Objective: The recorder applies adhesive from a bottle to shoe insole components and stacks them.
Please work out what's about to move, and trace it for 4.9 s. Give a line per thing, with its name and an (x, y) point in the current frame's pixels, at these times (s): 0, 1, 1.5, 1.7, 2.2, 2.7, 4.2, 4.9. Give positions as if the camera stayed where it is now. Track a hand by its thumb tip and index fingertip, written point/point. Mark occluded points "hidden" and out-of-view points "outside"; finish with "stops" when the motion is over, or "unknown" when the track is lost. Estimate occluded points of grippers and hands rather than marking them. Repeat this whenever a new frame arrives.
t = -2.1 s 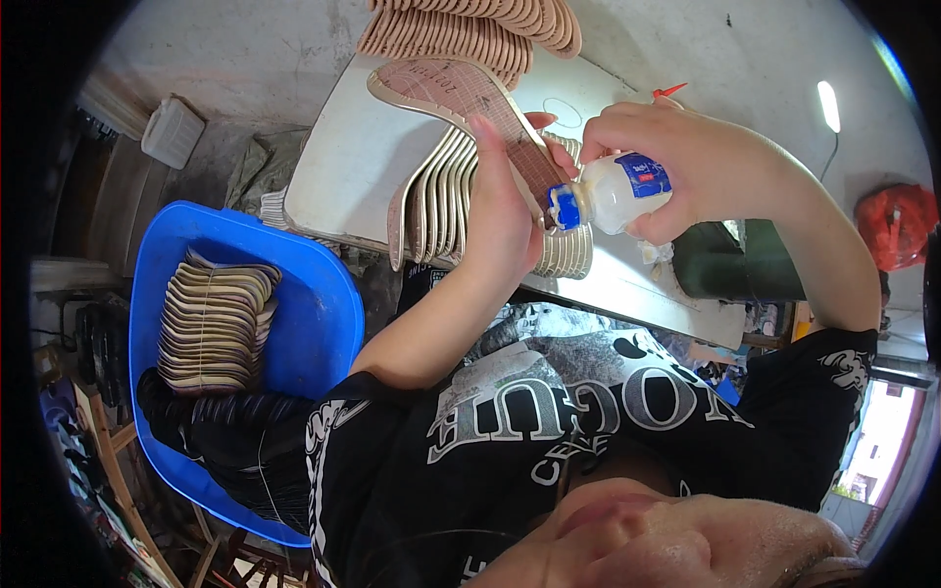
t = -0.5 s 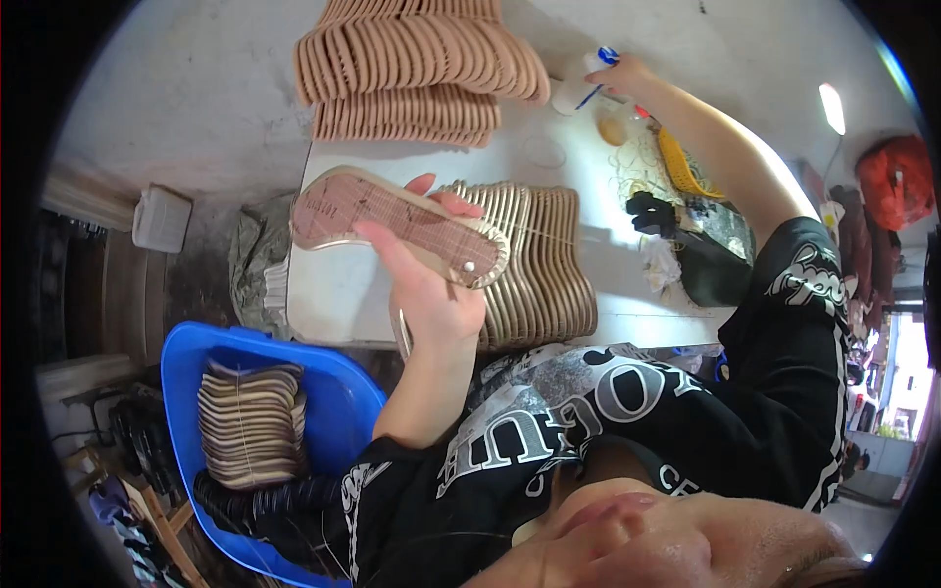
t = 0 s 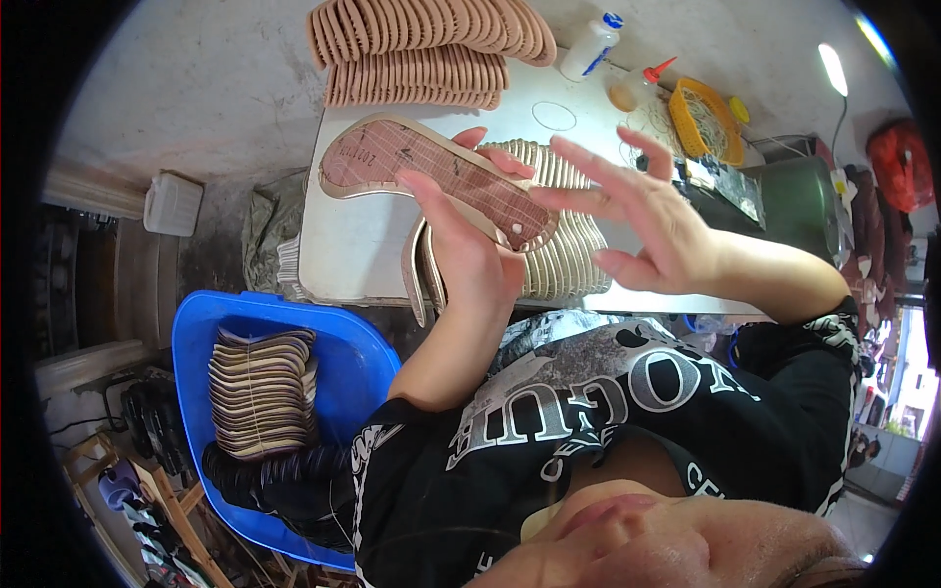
gold insole with pink underside: (438, 173) (528, 199) (574, 205) (580, 200) (551, 179) (563, 190) (690, 192) (621, 190)
left hand: (397, 178)/(478, 139) (472, 212)/(580, 187) (519, 201)/(620, 198) (527, 195)/(616, 189) (513, 203)/(588, 178) (529, 192)/(587, 166) (699, 395)/(686, 333) (609, 225)/(641, 195)
right hand: (602, 248)/(568, 153) (631, 317)/(618, 293) (654, 285)/(642, 287) (671, 270)/(656, 265) (651, 288)/(655, 226) (686, 260)/(697, 204) (714, 184)/(705, 161) (694, 232)/(659, 238)

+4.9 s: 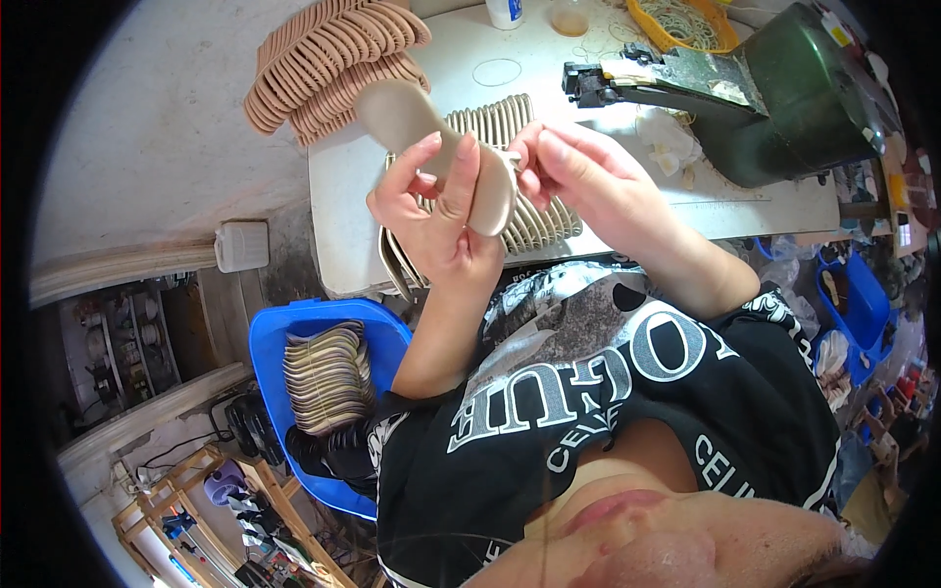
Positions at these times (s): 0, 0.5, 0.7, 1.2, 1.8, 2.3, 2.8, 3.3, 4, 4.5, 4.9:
gold insole with pink underside: (437, 147) (447, 159) (495, 141) (425, 142) (428, 147) (400, 179) (380, 174) (388, 178) (395, 161) (391, 160) (390, 169)
left hand: (480, 175)/(466, 139) (505, 195)/(494, 171) (498, 190)/(441, 154) (463, 151)/(466, 134) (463, 154)/(450, 134) (471, 213)/(523, 214) (391, 221)/(491, 166) (376, 220)/(488, 171) (392, 196)/(486, 187) (390, 200)/(486, 170) (376, 195)/(457, 170)
right hand: (537, 149)/(511, 172) (549, 167)/(537, 186) (548, 178)/(545, 189) (539, 240)/(542, 229) (518, 223)/(514, 225) (538, 203)/(533, 213) (528, 192)/(518, 196) (537, 236)/(531, 226) (545, 227)/(526, 233) (537, 234)/(536, 247) (539, 217)/(521, 220)

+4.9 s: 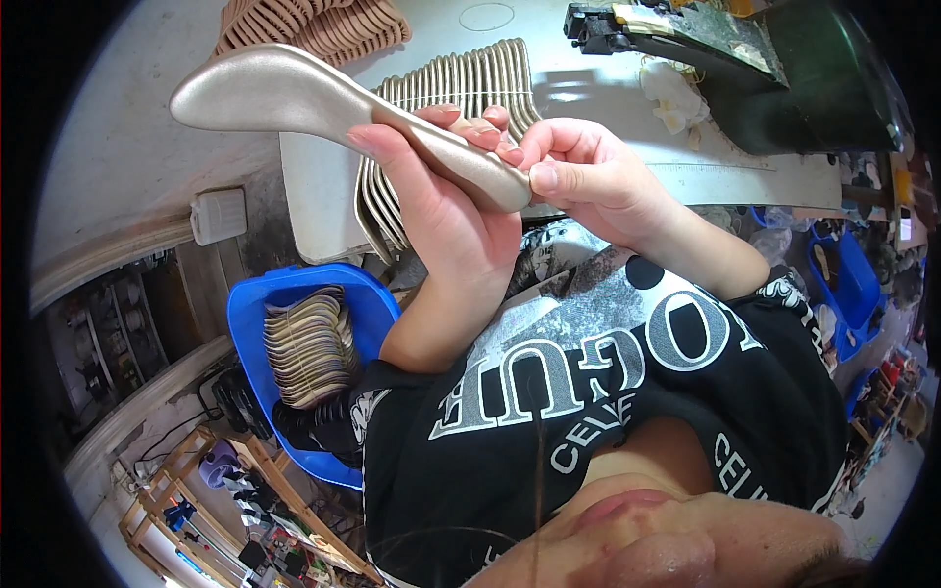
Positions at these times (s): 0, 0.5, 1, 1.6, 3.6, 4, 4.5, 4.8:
gold insole with pink underside: (360, 115) (363, 119) (361, 121) (358, 126) (486, 135) (450, 215) (464, 164) (585, 73)
left hand: (343, 147)/(443, 113) (344, 148)/(434, 132) (344, 153)/(439, 136) (343, 171)/(446, 141) (454, 70)/(477, 12) (445, 95)/(433, 39) (428, 52)/(422, 33) (458, 33)/(457, 13)
right hand: (545, 170)/(521, 174) (518, 179)/(505, 198) (546, 183)/(529, 186) (521, 204)/(515, 218) (505, 79)/(467, 61) (512, 159)/(469, 111) (502, 142)/(480, 135) (611, 83)/(526, 93)

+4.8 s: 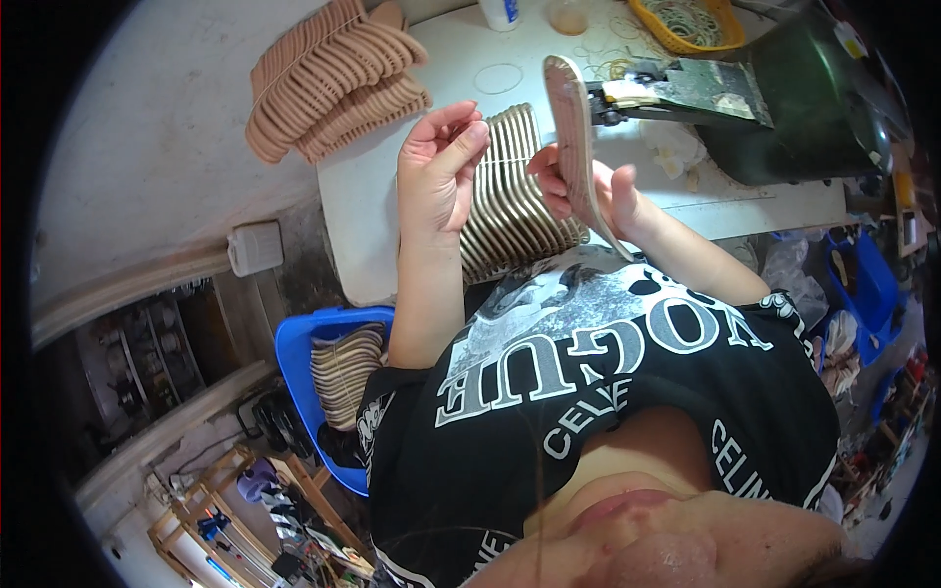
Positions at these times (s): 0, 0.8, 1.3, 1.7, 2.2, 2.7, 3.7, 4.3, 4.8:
gold insole with pink underside: (576, 159) (553, 149) (578, 148) (583, 191) (551, 185) (554, 164) (541, 147) (533, 148) hidden
tied bundle of gold insoles: (503, 198) (503, 198) (503, 198) (503, 198) (503, 198) (503, 198) (503, 198) (503, 198) (467, 169)
left hand: (470, 129)/(466, 107) (580, 101)/(578, 120) (559, 81)/(561, 105) (487, 158)/(478, 155) (520, 154)/(502, 160) (555, 183)/(539, 162) (538, 170)/(535, 163) (428, 189)/(413, 196) (358, 203)/(382, 228)
right hand: (596, 173)/(530, 176) (565, 134)/(532, 164) (593, 199)/(566, 183) (627, 230)/(594, 183) (591, 224)/(580, 174) (580, 208)/(579, 166) (551, 184)/(555, 153) (534, 186)/(531, 148) (533, 186)/(544, 178)

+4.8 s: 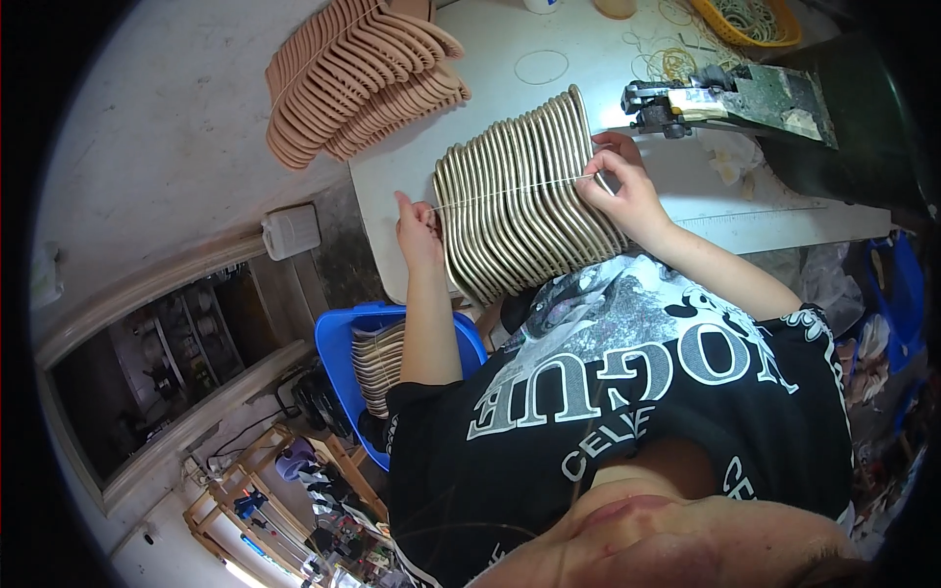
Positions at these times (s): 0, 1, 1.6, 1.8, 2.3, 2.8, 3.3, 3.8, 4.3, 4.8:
tied bundle of gold insoles: (522, 198) (521, 210) (524, 234) (513, 251) (466, 247) (454, 281) (416, 299) (394, 360) (282, 515) (289, 83)
left hand: (395, 199)/(422, 224) (438, 218)/(450, 235) (457, 219)/(468, 210) (468, 236)/(467, 218) (453, 272)/(419, 220) (457, 277)/(417, 232) (432, 293)/(394, 239) (427, 313)/(407, 255) (345, 235)/(304, 183) (266, 128)/(245, 104)
right hand: (584, 187)/(596, 178) (590, 174)/(611, 188) (580, 173)/(574, 180) (564, 191)/(561, 180) (555, 227)/(542, 198) (558, 256)/(533, 189) (555, 261)/(541, 209) (532, 323)/(522, 257) (533, 292)/(503, 85) outside

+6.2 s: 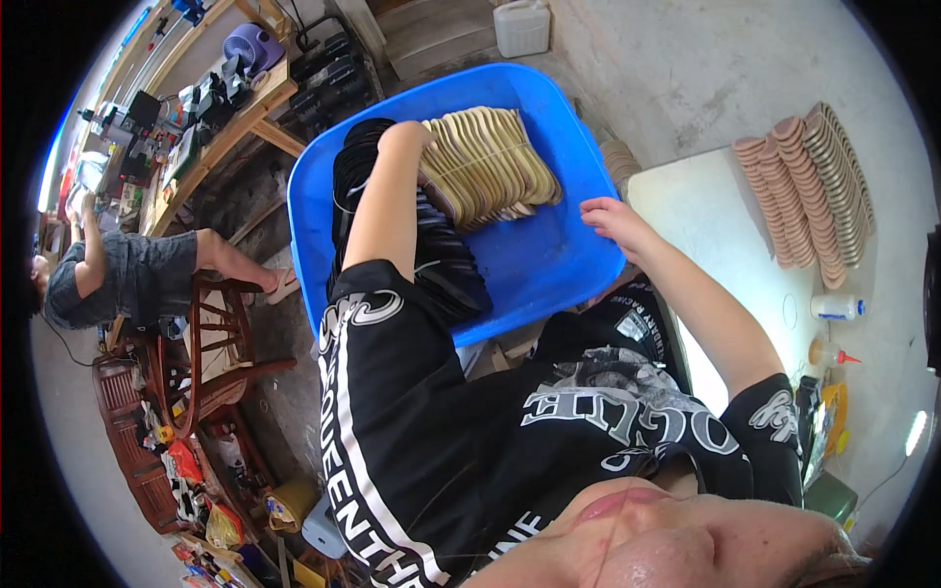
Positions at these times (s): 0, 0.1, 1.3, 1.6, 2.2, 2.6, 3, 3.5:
tied bundle of yellow-gold insoles: (488, 165) (488, 165) (485, 152) (508, 144) (721, 259) (716, 286) (728, 328) (729, 303)
left hand: (441, 135)/(419, 150) (441, 144)/(417, 144) (419, 119)/(440, 142) (452, 100)/(478, 125) (713, 378)/(713, 375) (745, 245)/(706, 213) (733, 269)/(703, 262) (714, 249)/(700, 225)
right hand: (583, 217)/(581, 208) (569, 210)/(569, 200) (533, 198)/(539, 175) (557, 224)/(567, 173) (765, 268)/(765, 236) (696, 343)/(691, 335) (738, 370)/(748, 343) (726, 344)/(747, 334)

